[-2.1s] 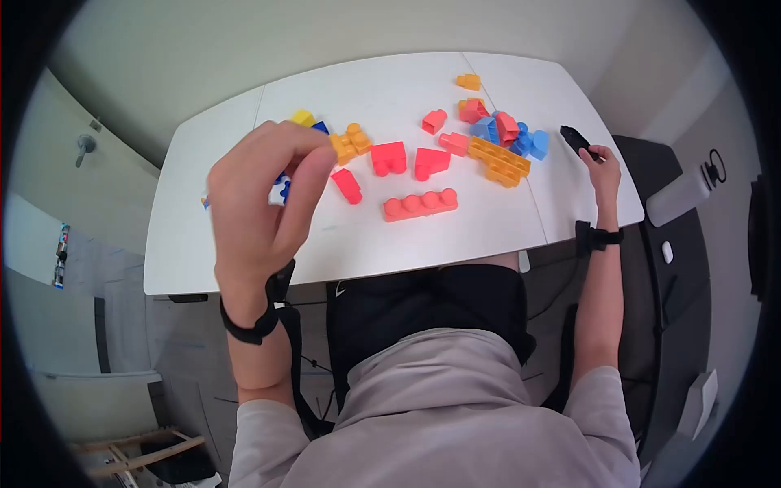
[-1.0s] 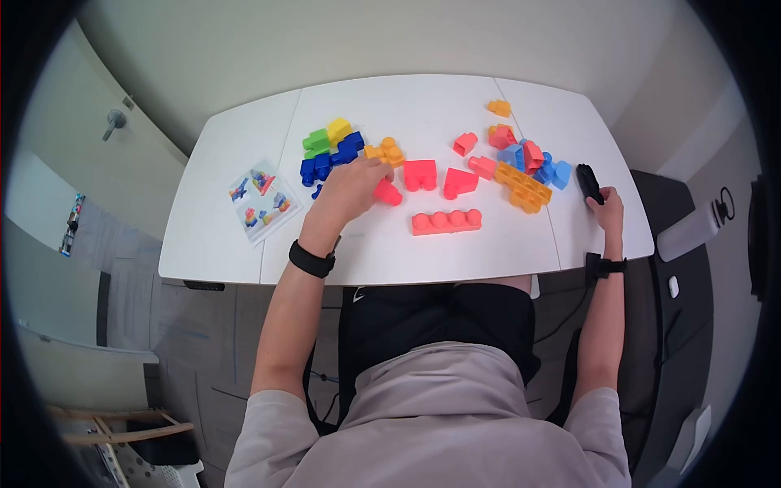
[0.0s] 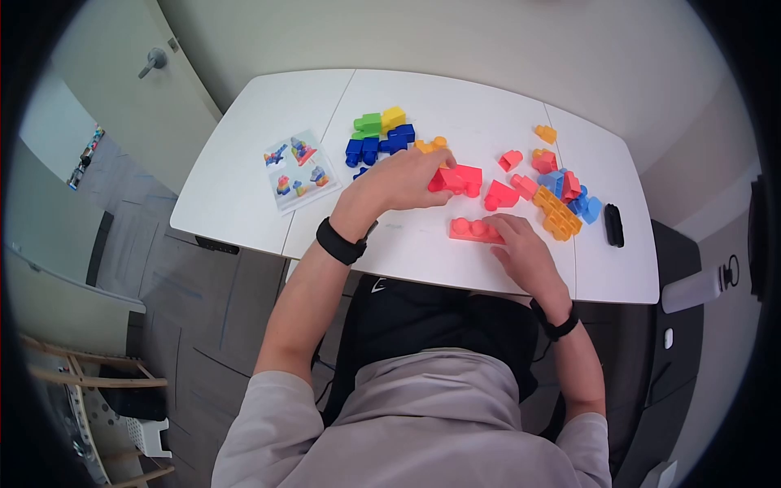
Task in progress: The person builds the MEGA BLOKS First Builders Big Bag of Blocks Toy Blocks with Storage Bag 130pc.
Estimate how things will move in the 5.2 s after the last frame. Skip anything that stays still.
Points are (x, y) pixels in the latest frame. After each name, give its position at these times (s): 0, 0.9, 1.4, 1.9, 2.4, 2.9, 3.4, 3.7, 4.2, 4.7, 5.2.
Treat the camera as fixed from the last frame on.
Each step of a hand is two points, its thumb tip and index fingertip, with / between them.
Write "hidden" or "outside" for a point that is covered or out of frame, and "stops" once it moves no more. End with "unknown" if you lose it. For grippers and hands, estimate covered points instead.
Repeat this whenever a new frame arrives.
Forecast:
red sloped block: (447, 182) (440, 186) (434, 176) (432, 175) (436, 194) (439, 198) (438, 198) (438, 198) (438, 200) (443, 202) (446, 205)
red two-stud block: (469, 181) (469, 181) (457, 179) (468, 178) (459, 201) (455, 202) (460, 203) (460, 203) (460, 203) (460, 203) (471, 208)
red sloped block: (500, 195) (500, 195) hidden hidden hidden hidden (499, 195) (493, 194) (496, 202) (490, 211) (496, 212)
long coral four-stud block: (477, 231) (520, 233) stops
left hand: (445, 192)/(444, 165) (445, 206)/(444, 168) (451, 198)/(438, 158) (439, 193)/(430, 169) (435, 206)/(439, 181) (439, 207)/(441, 185) (438, 207)/(440, 187) (437, 208)/(440, 188) (436, 211)/(440, 189) (440, 209)/(446, 190) (439, 213)/(446, 193)
right hand: (496, 249)/(489, 220) (500, 206)/(495, 181) (470, 180)/(459, 160) (479, 190)/(470, 165) (468, 201)/(465, 190) (463, 201)/(463, 187) (506, 206)/(501, 178) (500, 205)/(496, 177) (505, 206)/(501, 191) (498, 200)/(487, 195) (503, 202)/(498, 199)

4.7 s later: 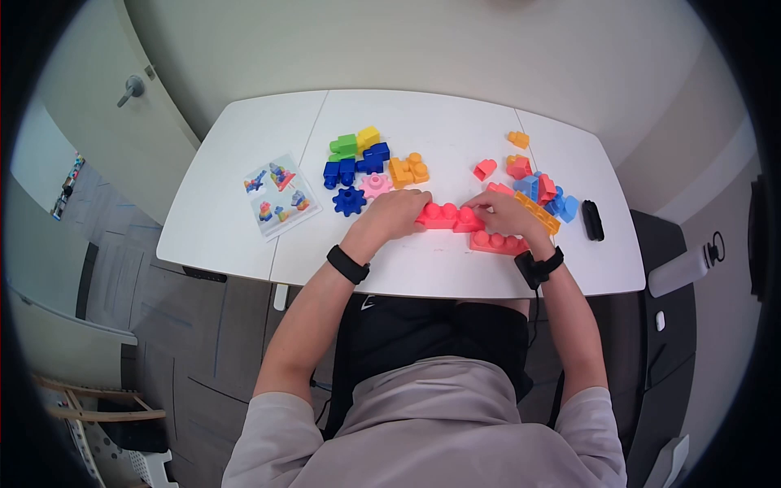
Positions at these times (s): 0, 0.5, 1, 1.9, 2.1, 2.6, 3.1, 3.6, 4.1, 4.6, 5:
red sloped block: (422, 217) (425, 220) (414, 216) (418, 224) (418, 224) (421, 227) (430, 246) (433, 248) (415, 244) stops
red two-stud block: (441, 217) (449, 220) (444, 225) (444, 225) (444, 225) (444, 228) (455, 253) stops
red sloped block: (469, 221) (474, 222) (474, 225) (474, 225) (474, 225) (471, 229) (487, 254) stops
long coral four-stud block: (499, 244) (499, 244) (501, 244) (461, 203) (456, 208) (454, 215) (465, 240) stops
long orange four-stud block: (539, 212) (539, 212) (539, 212) (539, 212) (539, 212) (539, 212) (539, 212) (535, 206) (519, 198) (443, 203) (441, 208)
left hand: (419, 224)/(424, 204) (419, 227)/(425, 207) (412, 225)/(418, 193) (430, 210)/(430, 186) (426, 216)/(426, 191) (422, 222)/(423, 201) (434, 244)/(438, 226) (430, 246)/(438, 222) (470, 223)/(466, 185) (413, 210)/(412, 190) (412, 218)/(415, 196)
right hand: (476, 210)/(464, 205) (480, 211)/(476, 208) (516, 256)/(511, 236) (489, 220)/(489, 193) (482, 227)/(478, 200) (482, 226)/(473, 204) (535, 208)/(536, 192) (531, 211)/(534, 190) (504, 207)/(517, 169) (501, 213)/(507, 183) (526, 189)/(529, 170)

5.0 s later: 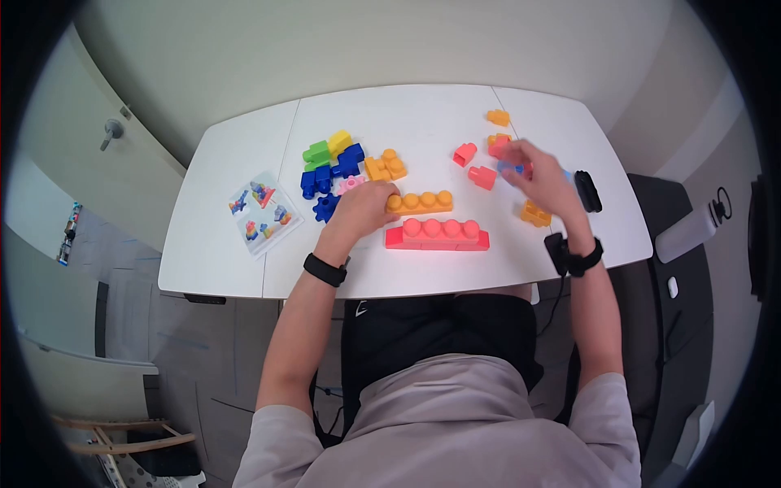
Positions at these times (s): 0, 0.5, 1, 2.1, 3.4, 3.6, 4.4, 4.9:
coral single-stud block: (532, 161) (532, 161) (528, 160) (442, 190) (449, 191) stops
coral single-stud block: hidden hidden hidden (522, 171) (528, 169) (528, 163) (422, 174) (395, 190)
left hand: (394, 216)/(393, 193) (393, 205)/(392, 182) (393, 201)/(392, 183) (389, 207)/(393, 193) (393, 202)/(393, 187) (391, 203)/(393, 187) (429, 189)/(422, 166) (389, 197)/(384, 182)
right hand: (505, 169)/(506, 149) (519, 127)/(514, 120) (532, 166)/(525, 152) (452, 196)/(445, 176) (532, 173)/(530, 161) (536, 165)/(532, 152) (456, 186)/(457, 157) (489, 178)/(482, 162)

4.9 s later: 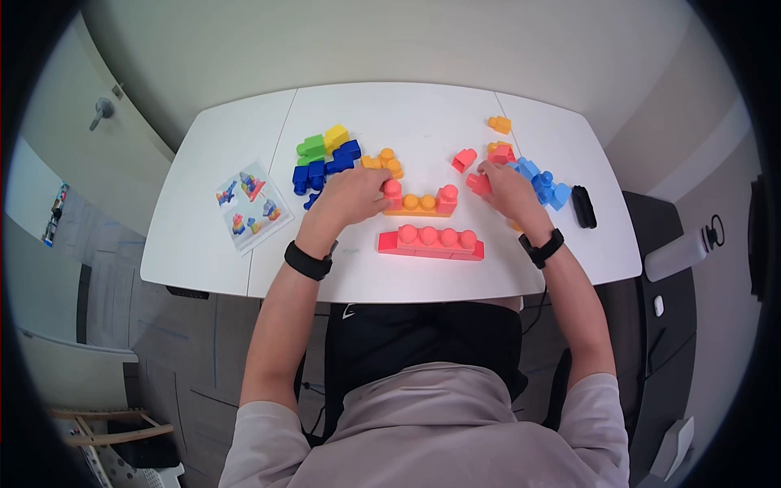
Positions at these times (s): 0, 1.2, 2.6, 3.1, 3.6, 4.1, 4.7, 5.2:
long orange four-stud block: (420, 207) (420, 211) (421, 208) (424, 207) (423, 208) (424, 210) (432, 221) (439, 227)
coral single-stud block: (448, 198) (448, 198) (448, 198) (448, 198) hidden hidden (463, 206) (468, 220)
coral single-stud block: (392, 193) (395, 194) (397, 193) (400, 190) (401, 190) (403, 191) (408, 204) (410, 212)
coral single-stud block: (478, 184) (419, 194) (419, 194) (419, 194) (419, 194) (419, 194) (426, 204) (428, 214)
coral single-stud block: (464, 160) (464, 160) (461, 143) (450, 174) (438, 188) (437, 193) (445, 205) (448, 217)
left hand: (385, 200)/(381, 183) (387, 200)/(386, 185) (388, 199)/(388, 181) (391, 197)/(391, 178) (394, 198)/(394, 179) (396, 200)/(398, 178) (400, 210)/(400, 191) (385, 247)/(410, 203)
right hand: (487, 186)/(481, 170) (447, 154)/(448, 134) (461, 151)/(467, 134) (452, 182)/(450, 163) (443, 192)/(436, 171) (440, 194)/(434, 174) (462, 209)/(461, 187) (468, 252)/(463, 208)

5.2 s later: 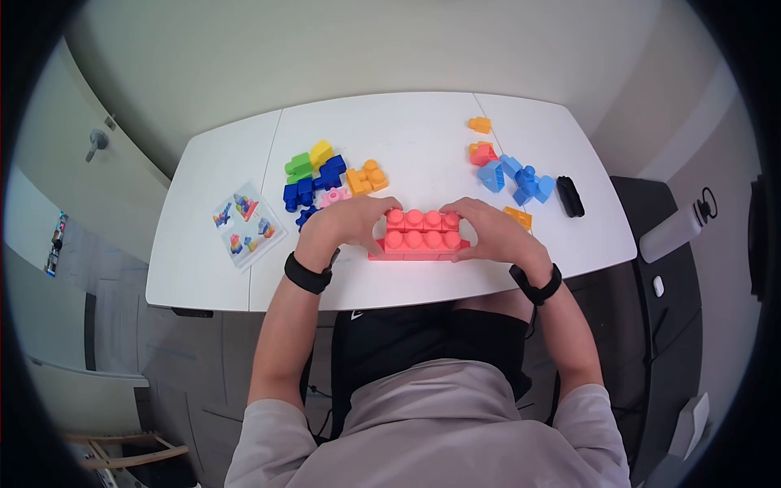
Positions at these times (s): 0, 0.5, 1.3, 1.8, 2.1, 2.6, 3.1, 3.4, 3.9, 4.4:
left hand: (375, 254)/(396, 211) (389, 250)/(401, 214) (391, 251)/(397, 216) (392, 250)/(399, 216) (392, 249)/(401, 214) (393, 246)/(403, 211) (393, 249)/(402, 212) (394, 251)/(401, 213) (367, 220)/(368, 180) (357, 193)/(358, 162)

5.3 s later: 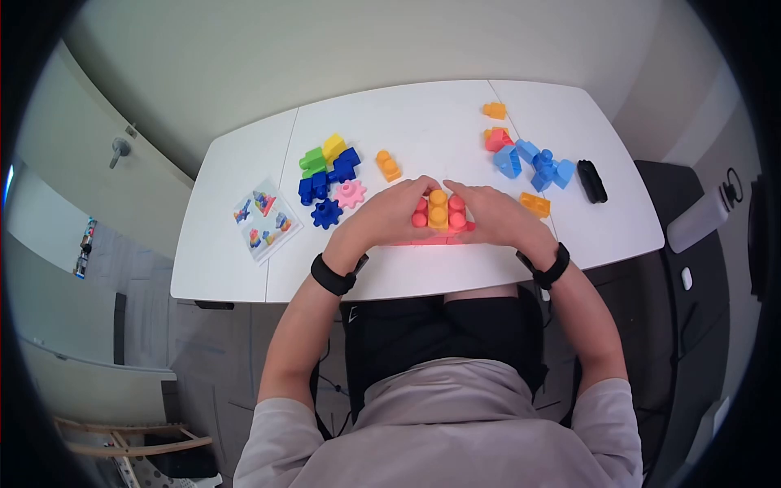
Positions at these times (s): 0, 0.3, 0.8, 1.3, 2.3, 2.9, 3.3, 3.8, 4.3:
orange two-stud block: (388, 165) (388, 165) (389, 167) (417, 208) (415, 216) stops
orange two-stud block: (535, 205) (535, 205) (535, 205) (535, 205) (500, 188) (428, 186) (422, 195) stops
left hand: (433, 229)/(434, 190) (429, 225)/(428, 184) (385, 173)/(384, 147) (407, 218)/(417, 187) (411, 199)/(412, 161) (411, 195)/(416, 171) (405, 198)/(413, 181) (408, 197)/(415, 180) (389, 188)/(394, 167)
right hand: (459, 236)/(447, 180) (458, 237)/(444, 188) (459, 236)/(448, 190) (459, 238)/(450, 189) (504, 187)/(495, 161) (448, 191)/(447, 165) (450, 200)/(440, 179) (448, 200)/(441, 182) (459, 179)/(456, 158)

